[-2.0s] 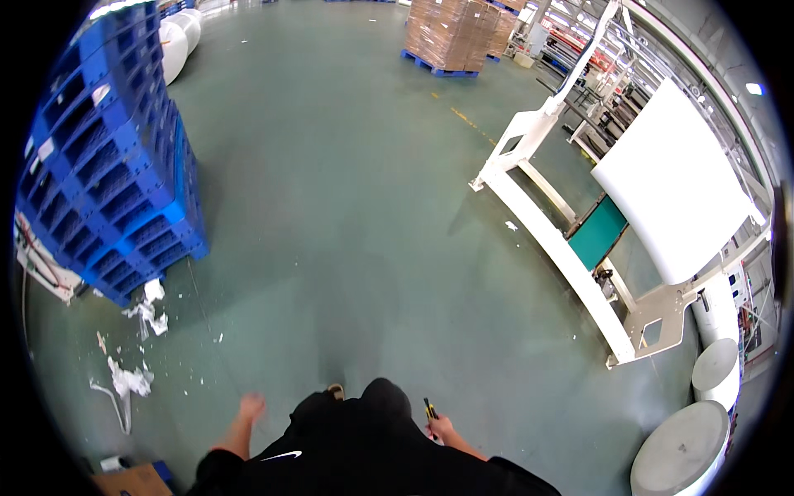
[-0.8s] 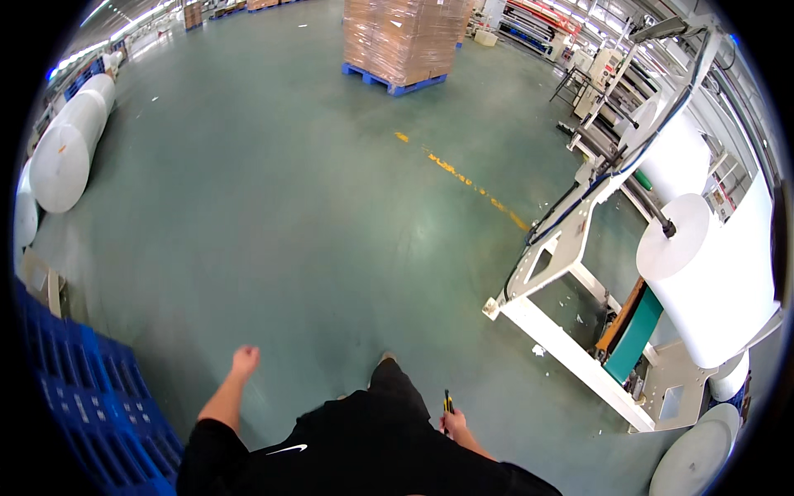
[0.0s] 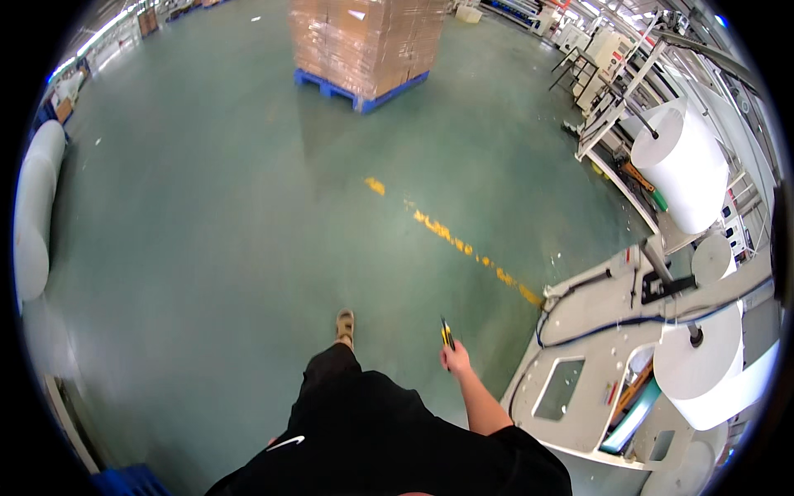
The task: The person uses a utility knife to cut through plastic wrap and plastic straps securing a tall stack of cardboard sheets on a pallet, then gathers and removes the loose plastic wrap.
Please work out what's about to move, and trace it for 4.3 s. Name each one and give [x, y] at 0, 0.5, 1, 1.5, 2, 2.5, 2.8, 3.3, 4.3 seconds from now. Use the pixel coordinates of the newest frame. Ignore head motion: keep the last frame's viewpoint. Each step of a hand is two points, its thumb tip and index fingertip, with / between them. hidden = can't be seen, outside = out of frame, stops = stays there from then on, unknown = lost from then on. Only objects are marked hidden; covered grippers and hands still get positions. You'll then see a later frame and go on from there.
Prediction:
yellow and black utility knife: [448, 337] [453, 295] [483, 143] [477, 130] [476, 79] [448, 10] outside outside outside
clear plastic stretch wrap: [367, 45] [367, 45] [367, 45] [367, 45] [367, 45] [399, 17] [404, 15] [404, 17] [402, 5]
left hand: [288, 425]/[289, 430] [317, 162]/[313, 167] [351, 184]/[349, 189] [410, 40]/[406, 40] outside outside outside outside outside
right hand: [445, 348]/[445, 350] [447, 300]/[447, 304] [482, 148]/[482, 150] [475, 131]/[476, 132] [477, 81]/[478, 82] [449, 13]/[448, 13] outside outside outside

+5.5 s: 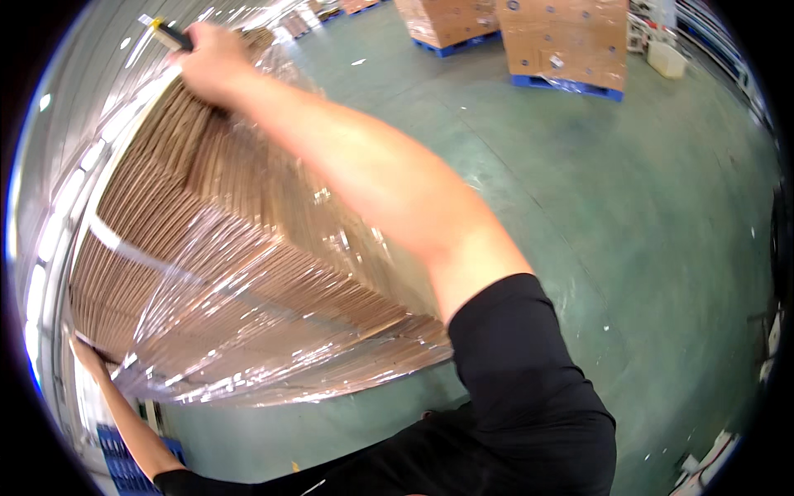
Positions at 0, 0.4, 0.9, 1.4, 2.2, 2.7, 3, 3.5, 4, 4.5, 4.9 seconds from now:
yellow and black utility knife: [170, 36] outside [190, 360] [231, 390] [309, 422] [341, 433] [323, 408] [331, 424] [376, 439] [378, 423] [382, 401]
clear plastic stretch wrap: [267, 310] [267, 310] [273, 338] [284, 364] [302, 379] [311, 396] [320, 396] [333, 386] [235, 433] [235, 435] [357, 373]
left hand: [68, 337]/[68, 326] [79, 323]/[73, 313] [169, 369]/[147, 361] [204, 395]/[193, 389] [241, 416]/[228, 405] [260, 427]/[256, 419] [276, 424]/[271, 414] [296, 413]/[288, 397] [296, 432]/[291, 435] [291, 428]/[284, 419] [337, 386]/[328, 379]
right hand: [178, 51]/[192, 38] outside [203, 381]/[193, 350] [244, 405]/[241, 394] [311, 434]/[314, 424] [339, 436]/[343, 430] [323, 417]/[327, 411] [329, 429]/[332, 421] [376, 443]/[381, 435] [377, 430]/[382, 423] [379, 409]/[384, 402]

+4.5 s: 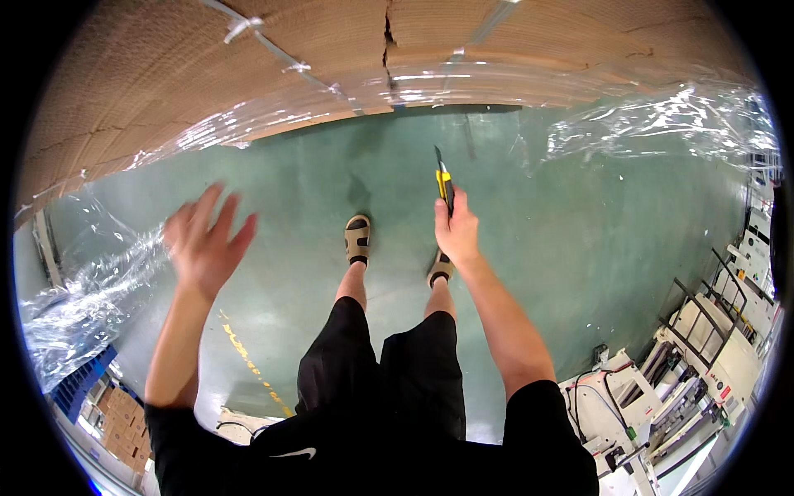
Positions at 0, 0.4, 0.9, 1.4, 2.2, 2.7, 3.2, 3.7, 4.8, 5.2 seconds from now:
yellow and black utility knife: [444, 185] [459, 137] [443, 146] [415, 135] [493, 286] [583, 358] [702, 258] [737, 107] hidden hidden
clear plastic stretch wrap: [105, 291] [360, 86] [392, 106] [388, 114] [579, 137] outside [596, 10] [598, 22] hidden hidden
left hand: [238, 213]/[224, 186] [361, 89]/[361, 63] [380, 131]/[369, 115] [383, 137]/[372, 129] [270, 335]/[248, 296] [739, 132]/[719, 49] [749, 170]/[745, 154] [747, 151]/[745, 141] unknown
right hand: [442, 199]/[451, 185] [448, 153]/[459, 141] [433, 160]/[443, 148] [416, 163]/[424, 154] [488, 300]/[493, 296] [579, 358]/[577, 360] [700, 260]/[699, 256] [739, 119]/[731, 111] unknown

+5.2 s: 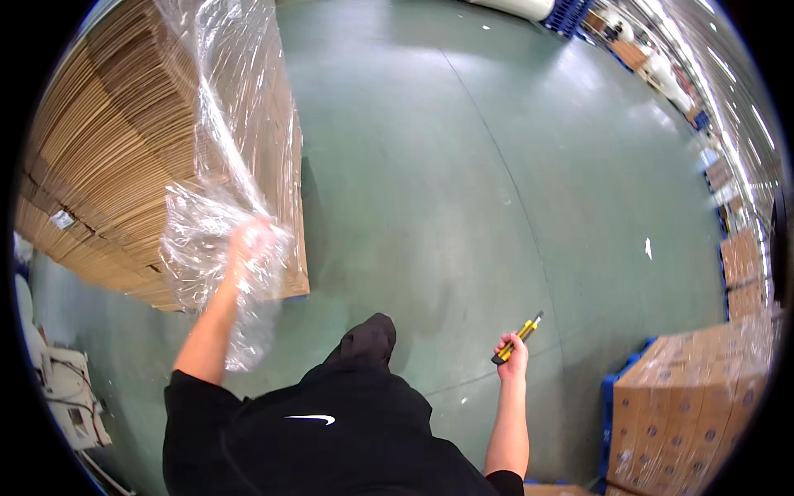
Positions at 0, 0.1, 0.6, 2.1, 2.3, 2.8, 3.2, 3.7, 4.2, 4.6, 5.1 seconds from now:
yellow and black utility knife: [519, 339] [511, 283] [480, 104] [356, 3] [321, 20] [304, 34] [333, 31] [406, 21] [369, 21] [297, 1] outside
clear plastic stretch wrap: [230, 211] [267, 217] [392, 164] [313, 59] [295, 75] [291, 82] [306, 86] [355, 71] [336, 79] [304, 93] [304, 93]
left hand: [271, 235]/[270, 229] [349, 241]/[349, 230] [466, 143]/[480, 122] [320, 47]/[309, 47] [319, 42]/[310, 45] [336, 35]/[321, 37] [267, 38]/[256, 46] [232, 72]/[225, 88] [283, 52]/[278, 60] outside outside
right hand: [513, 333]/[512, 333] [507, 281]/[506, 281] [471, 116]/[474, 112] [352, 6]/[351, 3] [320, 23]/[318, 23] [309, 40]/[306, 39] [334, 38]/[333, 37] [387, 31]/[388, 33] [362, 25]/[365, 25] [297, 2]/[294, 2] outside

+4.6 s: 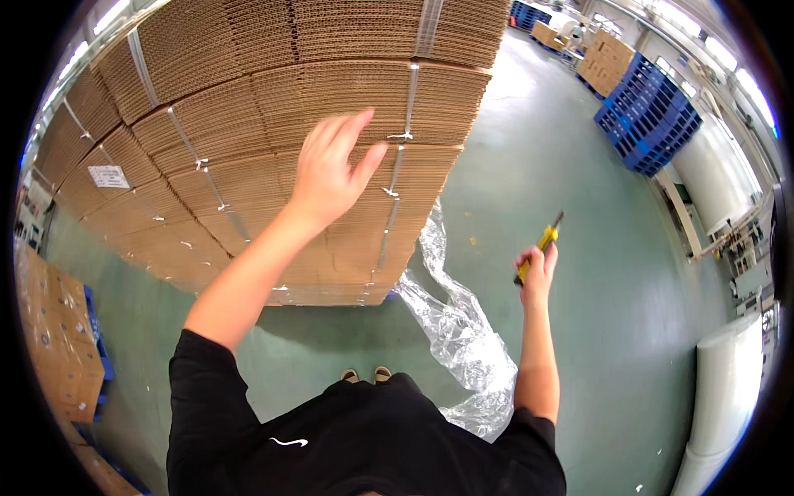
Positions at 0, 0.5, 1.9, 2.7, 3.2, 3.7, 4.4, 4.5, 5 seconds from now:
yellow and black utility knife: [542, 246] [508, 54] [456, 26] [482, 66] [422, 113] [393, 121] [179, 47] [173, 53] [209, 49]
translucent white plastic strap: [429, 25] [428, 3] [442, 12] [453, 14] stops
translucent white plastic strap: [412, 102] hidden hidden [400, 99] [400, 97] [388, 179] stops
translucent white plastic strap: [143, 68] [143, 68] [143, 68] hidden hidden hidden [151, 58] [151, 61] [162, 118]
left hand: [381, 149]/[367, 115] [427, 42]/[406, 28] [437, 54]/[414, 70] [414, 121]/[373, 105] [420, 127]/[407, 135] [217, 106]/[182, 110] [173, 69]/[175, 81] [182, 67]/[182, 82] [186, 113]/[189, 122]
right hand: [535, 249]/[542, 240] [514, 78]/[512, 54] [482, 40]/[493, 36] [492, 83]/[501, 75] [453, 113]/[456, 109] [408, 128]/[407, 112] [193, 49]/[206, 36] [192, 50]/[204, 38] [224, 52]/[235, 39]

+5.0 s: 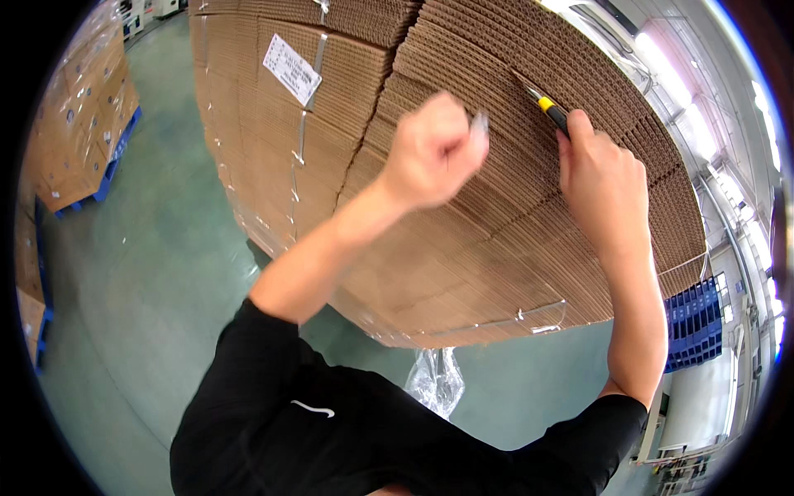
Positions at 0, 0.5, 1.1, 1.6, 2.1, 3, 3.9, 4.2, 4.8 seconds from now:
yellow and black utility knife: [552, 110] outside outside outside outside outside outside outside [182, 93]
translucent white plastic strap: [479, 126] [444, 158] stops
translucent white plastic strap: [324, 10] outside outside outside [303, 43] hidden hidden hidden [305, 33]
translucent white plastic strap: hidden outside outside outside outside outside outside [194, 19] [176, 39]
left hand: [480, 135]/[465, 139] [364, 10]/outside [359, 13]/[338, 1] [344, 9]/[343, 8] [324, 31]/[320, 43] outside [225, 7]/[220, 13] [216, 14]/[209, 20] [172, 78]/[194, 78]
right hand: [565, 135]/[580, 138] [424, 15]/[439, 12] outside outside [396, 7]/[414, 4] outside outside outside [179, 90]/[188, 89]

